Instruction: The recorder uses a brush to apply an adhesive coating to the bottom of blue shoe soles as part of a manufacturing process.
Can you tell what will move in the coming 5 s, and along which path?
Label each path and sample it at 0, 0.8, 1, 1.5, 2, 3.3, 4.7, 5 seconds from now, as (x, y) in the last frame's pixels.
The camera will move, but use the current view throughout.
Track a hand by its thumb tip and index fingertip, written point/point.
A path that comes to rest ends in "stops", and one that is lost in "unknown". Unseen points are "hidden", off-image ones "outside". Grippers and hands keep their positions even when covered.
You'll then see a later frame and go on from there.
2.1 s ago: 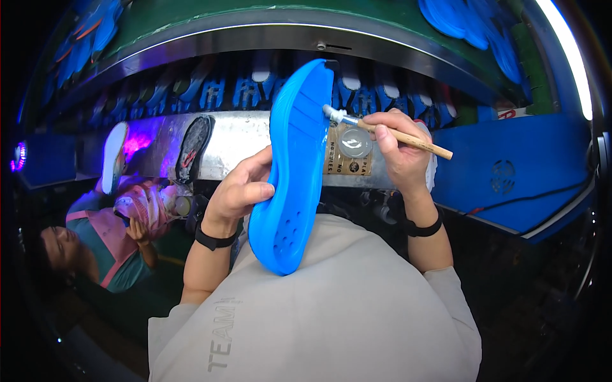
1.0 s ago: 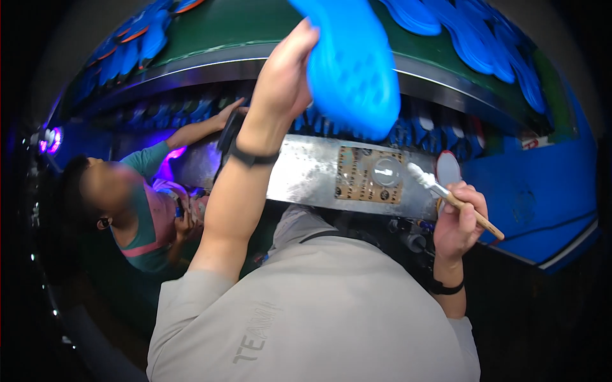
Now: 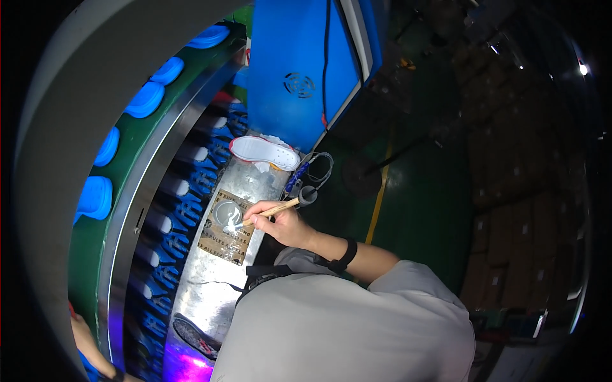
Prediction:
wooden-handled glue brush: (269, 212) (232, 200) (232, 192) (213, 208) (171, 255) (206, 247) hidden (235, 179)
blue shoe sole: hidden (118, 324) (127, 324) (154, 315) (170, 308) (161, 329) hidden hidden
blue shoe sole: hidden hidden hidden hidden hidden hidden (127, 353) (199, 304)
left hand: (78, 306)/(69, 298) (123, 342)/(120, 321) (143, 355)/(129, 312) (199, 340)/(168, 310) (216, 339)/(184, 302) (200, 362)/(182, 317) outside (157, 319)/(151, 299)
right hand: (253, 218)/(248, 218) (232, 205)/(232, 204) (228, 199)/(227, 199) (204, 221)/(200, 221) (169, 264)/(163, 266) (205, 245)/(201, 249) (229, 201)/(228, 202) (231, 186)/(233, 185)

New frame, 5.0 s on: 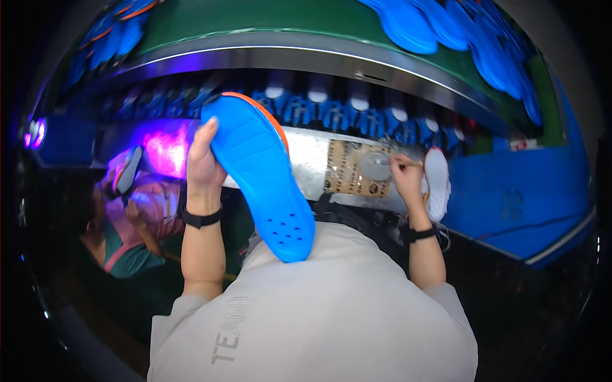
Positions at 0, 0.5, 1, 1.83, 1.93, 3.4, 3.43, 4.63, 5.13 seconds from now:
wooden-handled glue brush: (400, 161) (411, 170) (413, 159) (411, 153) (404, 164) (422, 189) (421, 189) (410, 170) (391, 160)
blue shoe sole: (262, 177) (310, 156) (315, 166) (322, 184) (318, 180) hidden hidden hidden hidden
blue shoe sole: hidden hidden hidden hidden hidden (133, 35) (130, 36) (281, 179) (309, 179)
left hand: (216, 125)/(239, 109) (296, 184)/(306, 141) (301, 192)/(312, 147) (300, 207)/(319, 163) (297, 203)/(315, 160) (145, 38)/(128, 46) (140, 41)/(130, 48) (260, 188)/(288, 159) (294, 196)/(307, 163)
right hand: (392, 160)/(392, 161) (404, 168)/(403, 167) (407, 158)/(401, 150) (402, 149)/(396, 143) (393, 162)/(387, 156) (425, 189)/(418, 181) (423, 187)/(416, 179) (403, 167)/(399, 165) (382, 159)/(375, 152)

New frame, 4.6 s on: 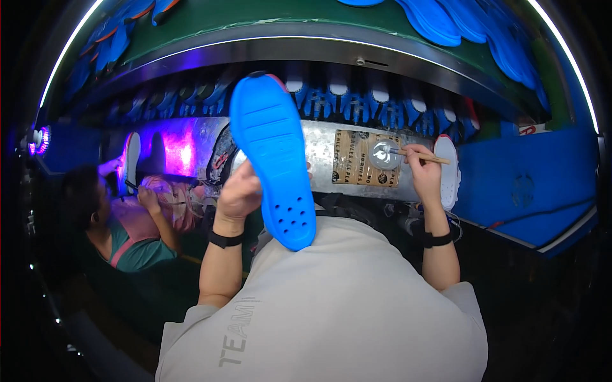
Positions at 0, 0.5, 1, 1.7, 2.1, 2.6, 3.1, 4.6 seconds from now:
wooden-handled glue brush: (415, 155) (387, 137) (403, 125) (393, 169) (393, 190) (418, 189) (434, 191) (385, 146)
blue shoe sole: (274, 160) (304, 161) (312, 166) (305, 150) (288, 141) (247, 112) hidden hidden
left hand: (253, 168)/(283, 141) (286, 175)/(303, 145) (293, 174)/(314, 152) (290, 161)/(306, 134) (269, 146)/(295, 127) (231, 115)/(275, 89) outside (242, 184)/(249, 119)
right hand: (407, 151)/(403, 150) (376, 137)/(369, 130) (394, 122)/(387, 116) (379, 170)/(371, 165) (384, 191)/(375, 184) (429, 195)/(410, 184) (443, 193)/(431, 183) (379, 143)/(370, 136)

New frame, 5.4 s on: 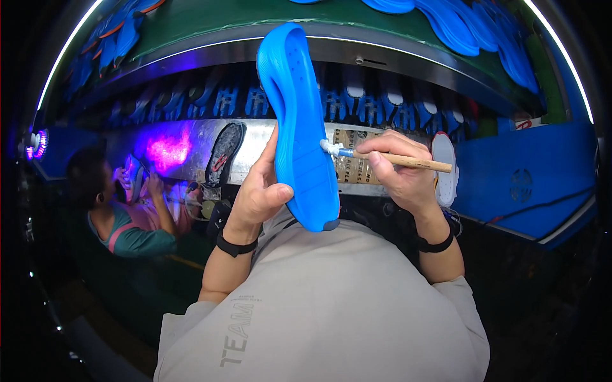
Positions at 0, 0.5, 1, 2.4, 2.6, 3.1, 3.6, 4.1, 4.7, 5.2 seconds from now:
wooden-handled glue brush: (386, 158) (394, 165) (390, 198) (403, 163) (394, 165) (391, 147) (399, 147) (357, 117) (372, 112) (356, 152)
blue shoe sole: (300, 129) (299, 125) (279, 125) hidden hidden hidden hidden hidden hidden hidden
blue shoe sole: hidden hidden hidden (131, 43) (130, 44) (119, 104) (246, 155) (272, 153) (276, 163) (267, 156)
left hand: (293, 191)/(297, 121) (293, 195)/(293, 119) (275, 205)/(277, 123) (144, 33)/(172, 30) (123, 60)/(134, 57) (76, 150)/(81, 146) (217, 163)/(254, 137) (251, 166)/(277, 139) (254, 176)/(281, 149) (248, 173)/(271, 139)
right hand: (370, 156)/(364, 153) (380, 164)/(372, 160) (376, 198)/(366, 195) (402, 159)/(393, 157) (391, 160)/(384, 159) (382, 145)/(382, 146) (392, 144)/(390, 144) (346, 117)/(338, 110) (361, 109)/(352, 104) (342, 150)/(336, 146)

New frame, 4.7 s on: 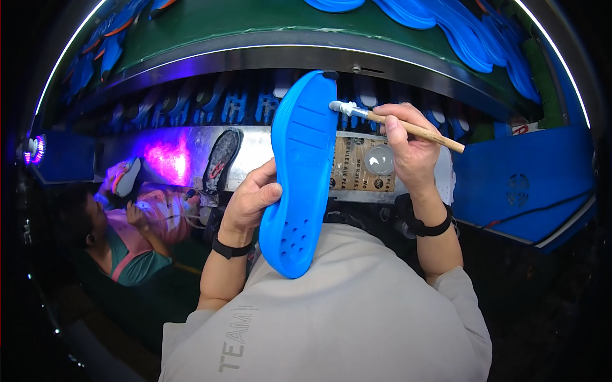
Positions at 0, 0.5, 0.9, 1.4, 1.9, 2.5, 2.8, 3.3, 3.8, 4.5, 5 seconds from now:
wooden-handled glue brush: (397, 124) (382, 164) (384, 188) (419, 182) (427, 177) (406, 158) (390, 154) (405, 159) (376, 148) (367, 163) (368, 191)
blue shoe sole: (300, 174) (291, 166) (288, 159) (251, 98) hidden hidden hidden hidden hidden hidden hidden
blue shoe sole: hidden hidden hidden hidden hidden (163, 50) (161, 85) (223, 133) (273, 148) (277, 143) (258, 138)
left hand: (276, 188)/(299, 159) (270, 184)/(289, 147) (271, 181)/(286, 142) (224, 96)/(255, 75) (150, 8)/(156, 3) (150, 63)/(150, 67) (148, 97)/(175, 81) (211, 175)/(225, 120) (270, 191)/(268, 133) (270, 185)/(276, 130) (254, 190)/(259, 127)
right hand: (386, 121)/(377, 115) (368, 162)/(362, 158) (371, 187)/(361, 182) (422, 182)/(410, 170) (432, 176)/(423, 170) (396, 156)/(392, 154) (383, 156)/(383, 156) (398, 156)/(394, 157) (367, 149)/(358, 139) (353, 164)/(346, 160) (354, 192)/(346, 192)

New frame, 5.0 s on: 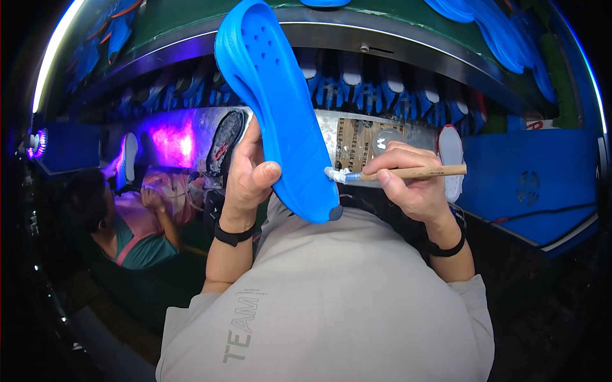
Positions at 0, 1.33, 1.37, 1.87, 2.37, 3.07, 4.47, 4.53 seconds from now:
wooden-handled glue brush: (396, 174) (420, 162) (420, 161) (412, 151) (402, 143) (412, 133) (375, 144) (373, 149)
blue shoe sole: hidden (125, 31) (122, 36) (104, 83) (260, 174) (303, 143) (290, 133) (287, 133)
left hand: (278, 168)/(281, 102) (127, 34)/(126, 42) (125, 39)/(122, 50) (104, 110)/(99, 123) (176, 118)/(201, 104) (287, 151)/(303, 120) (275, 148)/(292, 114) (272, 147)/(289, 113)
right hand: (381, 175)/(372, 174) (417, 154)/(409, 154) (418, 154)/(410, 154) (399, 149)/(395, 149) (394, 144)/(393, 144) (403, 130)/(397, 122) (360, 142)/(352, 139) (360, 149)/(350, 144)

